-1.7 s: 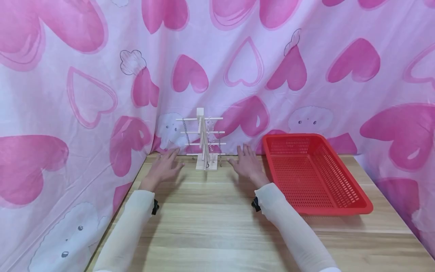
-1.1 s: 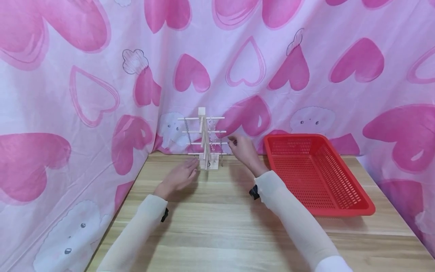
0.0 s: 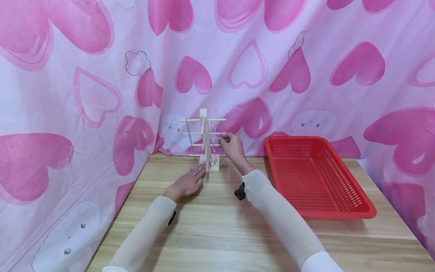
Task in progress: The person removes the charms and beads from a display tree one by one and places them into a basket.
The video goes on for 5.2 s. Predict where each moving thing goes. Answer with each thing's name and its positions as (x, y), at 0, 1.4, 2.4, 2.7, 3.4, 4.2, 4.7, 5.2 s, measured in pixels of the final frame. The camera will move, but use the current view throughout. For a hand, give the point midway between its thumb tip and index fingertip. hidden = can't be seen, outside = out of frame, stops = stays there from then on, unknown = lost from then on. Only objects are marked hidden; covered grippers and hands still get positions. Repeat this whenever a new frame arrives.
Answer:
silver chain necklace with pale pendant: (222, 150) (232, 148) (240, 138) (248, 136) (271, 130) (291, 135) (295, 140) (294, 151)
right hand: (220, 138) (234, 129) (244, 118) (252, 114) (278, 108) (300, 114) (305, 120) (302, 133)

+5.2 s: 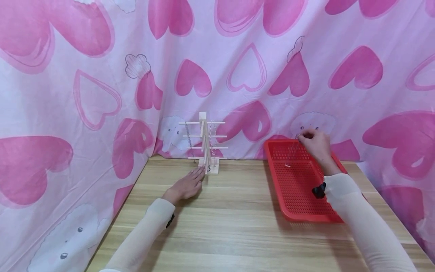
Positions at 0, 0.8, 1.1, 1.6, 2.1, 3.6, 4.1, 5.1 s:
silver chain necklace with pale pendant: (293, 153) (289, 165) (288, 167) (287, 168) stops
right hand: (301, 135) (298, 149) (295, 154) (291, 159) (287, 163) (261, 145) (234, 140) (212, 130)

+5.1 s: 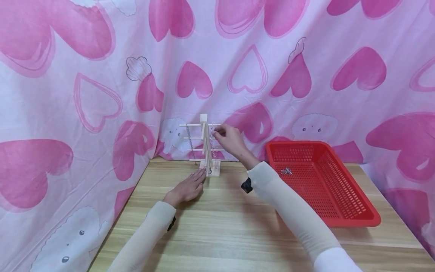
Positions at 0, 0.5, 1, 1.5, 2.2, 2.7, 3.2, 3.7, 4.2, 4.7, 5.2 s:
white pearl bead necklace: (213, 140) (213, 140) (213, 140) (215, 141) (225, 140) (231, 139) (235, 137) (247, 131) (258, 128) (265, 126) (276, 123)
right hand: (213, 131) (210, 132) (212, 132) (216, 131) (227, 128) (234, 127) (242, 125) (255, 120) (267, 118) (277, 114) (287, 110)

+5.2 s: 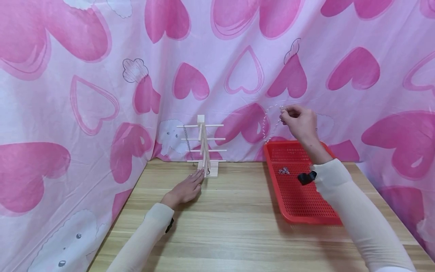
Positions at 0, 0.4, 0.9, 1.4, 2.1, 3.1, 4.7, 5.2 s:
white pearl bead necklace: (273, 123) (279, 122) (288, 121) (294, 124) (291, 138) (280, 156) hidden (293, 172)
right hand: (283, 110) (291, 107) (302, 107) (308, 111) (302, 130) (291, 151) unknown

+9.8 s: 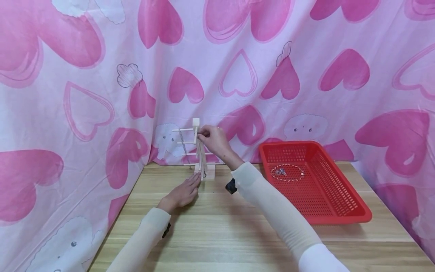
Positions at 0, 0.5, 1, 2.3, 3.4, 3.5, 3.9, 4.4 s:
thin necklace with dark curved charm: (203, 161) (203, 161) (203, 161) (201, 168) (227, 153) (230, 152) (239, 148) (249, 146)
right hand: (197, 135) (198, 135) (198, 134) (195, 139) (225, 123) (230, 121) (242, 116) (253, 112)

